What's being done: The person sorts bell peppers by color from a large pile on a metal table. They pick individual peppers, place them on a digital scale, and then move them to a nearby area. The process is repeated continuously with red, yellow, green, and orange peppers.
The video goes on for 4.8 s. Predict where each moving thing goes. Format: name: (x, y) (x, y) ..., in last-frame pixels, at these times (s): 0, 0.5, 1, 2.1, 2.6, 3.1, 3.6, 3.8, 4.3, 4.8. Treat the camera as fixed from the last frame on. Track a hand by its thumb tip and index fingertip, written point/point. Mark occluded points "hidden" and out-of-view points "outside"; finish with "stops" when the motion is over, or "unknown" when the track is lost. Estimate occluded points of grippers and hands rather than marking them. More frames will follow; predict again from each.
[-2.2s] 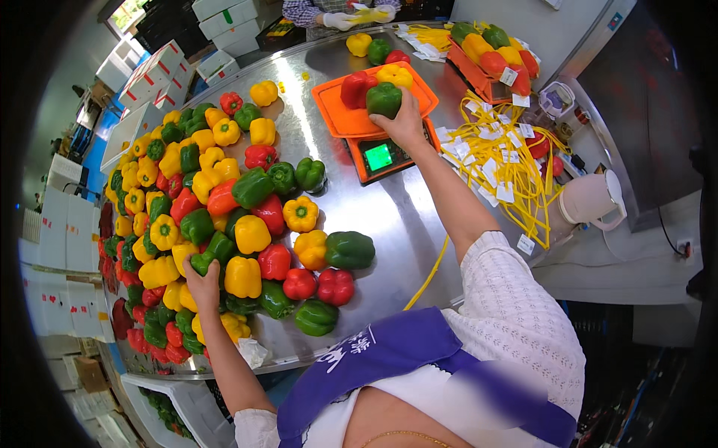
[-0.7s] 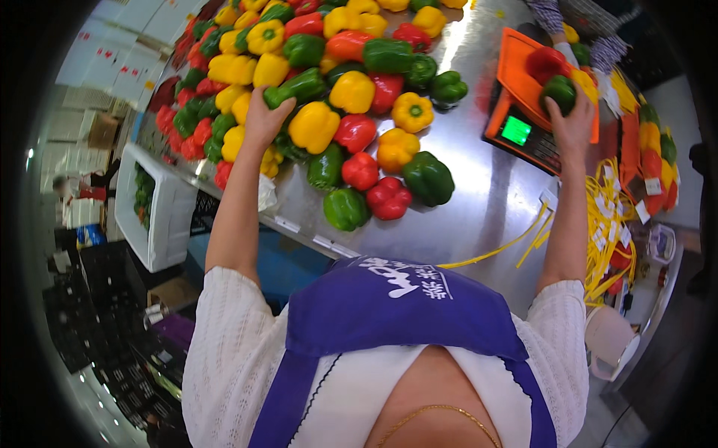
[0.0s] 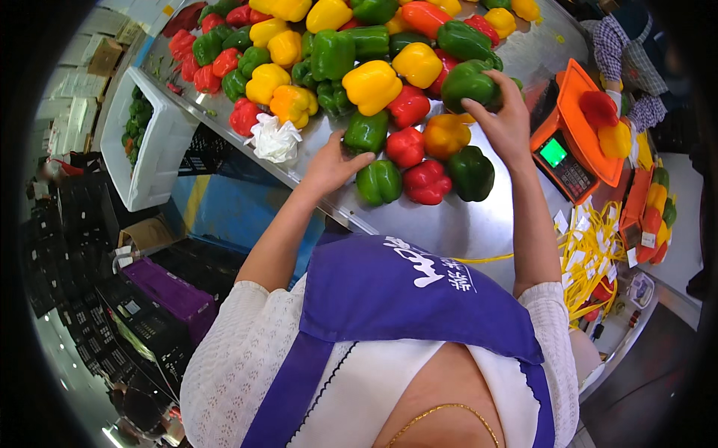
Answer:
green bell pepper: (469, 85) (448, 90) stops
large green bell pepper: (379, 183) (371, 183) (364, 178) (417, 161) (406, 113) (302, 79) (295, 48) (292, 38) stops
small green bell pepper: (255, 62) (255, 62) (255, 62) (255, 62) (255, 62) (254, 60) (243, 62) (297, 74) (571, 293) (592, 317)
small dark green bell pepper: (334, 96) (334, 96) (335, 89) (321, 127) stops
left hand: (370, 156)/(344, 133) (347, 116)/(324, 81) (351, 104)/(326, 77) (271, 88)/(262, 78) (255, 72)/(247, 55) (259, 69)/(253, 57) (249, 78)/(254, 40) (286, 95)/(306, 43) (388, 162)/(421, 133) (454, 195)/(474, 170)
right hand: (468, 104)/(485, 73) (385, 197)/(367, 168) (366, 191)/(359, 156) (459, 140)/(411, 131) (443, 93)/(408, 83) (283, 95)/(314, 51) (268, 81)/(255, 35) (303, 98)/(309, 45) (556, 278)/(579, 299) (587, 305)/(592, 315)

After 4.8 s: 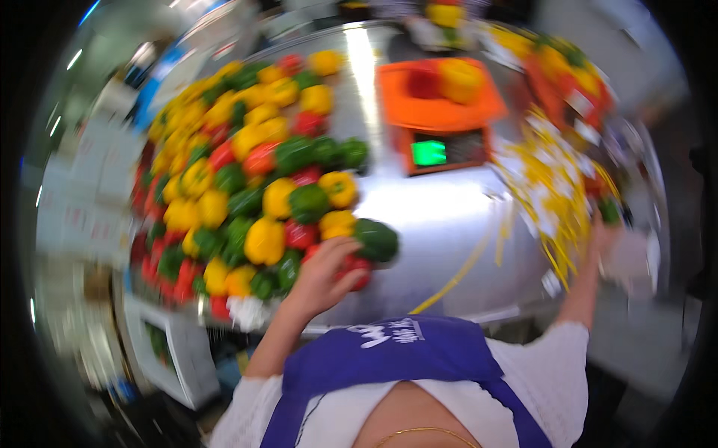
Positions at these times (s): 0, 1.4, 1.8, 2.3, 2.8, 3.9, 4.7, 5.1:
small green bell pepper: (609, 209) (595, 204) stops
dark green bell pepper: hidden hidden hidden (160, 152) hidden (191, 134) (237, 189) (307, 171)
left hand: (361, 276)/(358, 249) (190, 257)/(184, 246) (172, 166)/(167, 161) (210, 120)/(200, 108) (169, 166)/(168, 164) (188, 129)/(183, 125) (218, 194)/(240, 155) (309, 186)/(312, 152)
right hand: (596, 207)/(609, 207) (299, 215)/(291, 193) (304, 214)/(302, 209) (304, 219)/(304, 215) (305, 218)/(302, 213) (299, 220)/(296, 215) (248, 229)/(267, 165) (392, 196)/(400, 153)

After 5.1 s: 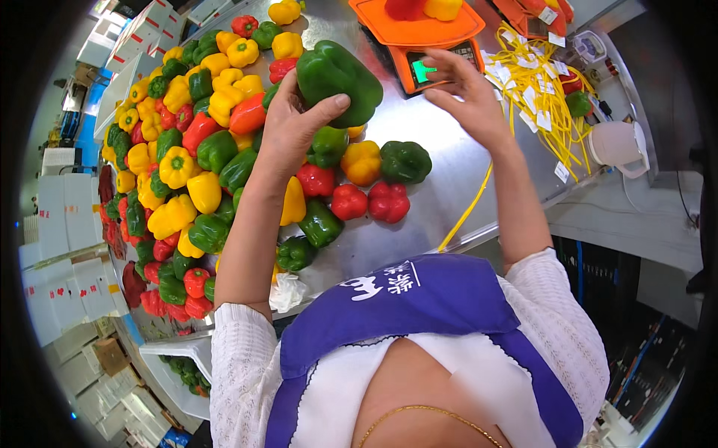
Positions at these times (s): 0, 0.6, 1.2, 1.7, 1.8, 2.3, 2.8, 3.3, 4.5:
dark green bell pepper: (339, 83) (372, 39) (404, 15) stops
yellow bell pepper: (442, 7) (442, 7) outside (387, 101) (345, 118) (267, 160) (257, 138) (253, 133) (253, 133)
yellow bell pepper: hidden hidden hidden hidden hidden hidden (162, 106) (164, 99) (309, 102)
left hand: (346, 97)/(331, 68) (386, 46)/(357, 30) (412, 34)/(383, 8) (378, 96)/(343, 65) (366, 129)/(324, 88) (269, 183)/(221, 159) (144, 185)/(136, 186) (178, 100)/(161, 93) (309, 114)/(299, 76)
right hand: (423, 102)/(422, 60) (429, 152)/(419, 126) (439, 8)/outside (400, 120)/(381, 68) (361, 148)/(334, 92) (285, 173)/(247, 131) (275, 155)/(247, 118) (376, 177)/(377, 153) (325, 126)/(301, 66)

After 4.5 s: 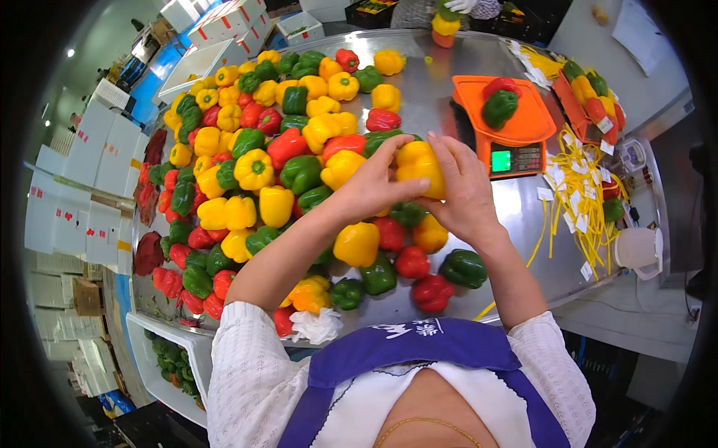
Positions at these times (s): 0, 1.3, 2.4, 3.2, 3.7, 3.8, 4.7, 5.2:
yellow bell pepper: (420, 168) (520, 111) (531, 99) (305, 176) (354, 211) (353, 216) (341, 226) (334, 218)
yellow bell pepper: hidden hidden hidden hidden (293, 95) (293, 95) (292, 88) (353, 131)
left hand: (423, 180)/(414, 141) (352, 183)/(335, 151) (377, 185)/(355, 153) (294, 199)/(276, 153) (243, 115)/(229, 106) (244, 118)/(231, 109) (303, 85)/(291, 76) (348, 169)/(353, 88)
right hand: (426, 193)/(430, 138) (573, 169)/(585, 161) (523, 108)/(540, 83) (335, 156)/(327, 155) (356, 224)/(374, 185) (355, 227)/(375, 189) (337, 254)/(357, 207) (369, 182)/(401, 111)

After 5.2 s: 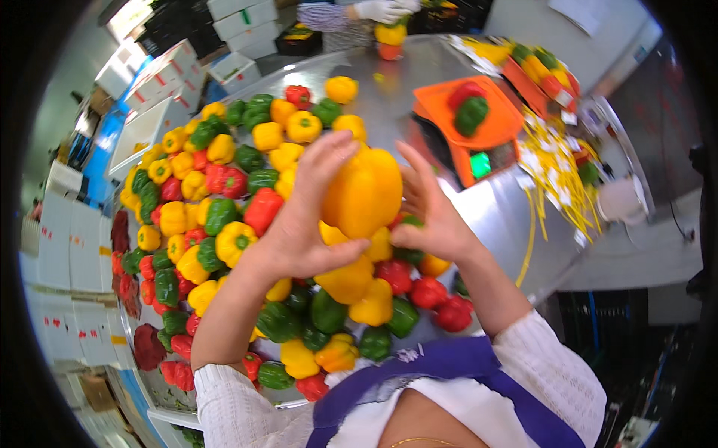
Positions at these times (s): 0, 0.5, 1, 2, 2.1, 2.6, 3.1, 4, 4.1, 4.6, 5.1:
dark green bell pepper: (471, 114) (471, 114) (471, 114) (471, 114) (471, 114) (471, 114) (462, 122) (475, 168) (482, 192) (498, 268) (498, 268)
yellow bell pepper: (361, 190) (514, 114) (496, 119) (496, 119) (496, 119) (496, 119) (496, 119) (496, 119) (496, 119) (496, 119) (502, 114)
large dark green bell pepper: (476, 282) (476, 282) (476, 282) (476, 282) (476, 282) (476, 282) (476, 282) (483, 278) (485, 252) (486, 126) (472, 104)
red bell pepper: (466, 93) (466, 93) (466, 93) (466, 93) (466, 93) (461, 89) (470, 90) (485, 92) stops
left hand: (360, 232)/(354, 141) (353, 247)/(334, 226) (341, 250)/(326, 231) (342, 250)/(326, 231) (343, 251)/(328, 232) (347, 249)/(330, 235) (345, 243)/(326, 230) (485, 292)/(482, 255) (493, 267)/(469, 233) (499, 136)/(464, 107) (476, 115)/(441, 87)
right hand: (386, 240)/(397, 151) (504, 122)/(520, 105) (534, 153)/(542, 136) (510, 113)/(512, 94) (490, 92)/(489, 74) (457, 89)/(453, 80) (459, 117)/(443, 99) (482, 175)/(467, 159) (490, 239)/(475, 228) (512, 157)/(516, 136) (497, 126)/(506, 96)

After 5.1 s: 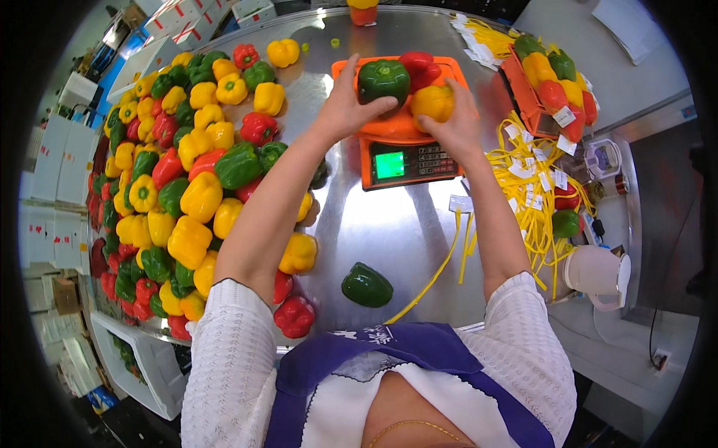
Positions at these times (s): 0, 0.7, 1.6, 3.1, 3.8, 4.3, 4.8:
yellow bell pepper: (432, 103) (330, 265) (339, 274) stops
small yellow bell pepper: (290, 202) (290, 202) (304, 217) (330, 208) stops
yellow bell pepper with green stem: (144, 193) (144, 193) (144, 193) (144, 193) (163, 223) (238, 258) (234, 290)
yellow bell pepper: (160, 226) (160, 226) (160, 226) (160, 226) (160, 226) (162, 209) (128, 221)
left hand: (387, 97)/(353, 58) (211, 264)/(207, 251) (231, 296)/(211, 288) (182, 231)/(158, 205) (160, 248)/(145, 210) (173, 215)/(155, 193) (108, 229)/(126, 203)
right hand: (424, 117)/(450, 80) (337, 280)/(320, 248) (315, 218)/(297, 193) (247, 226)/(236, 203) (214, 247)/(206, 203) (239, 281)/(242, 222) (238, 310)/(230, 265)

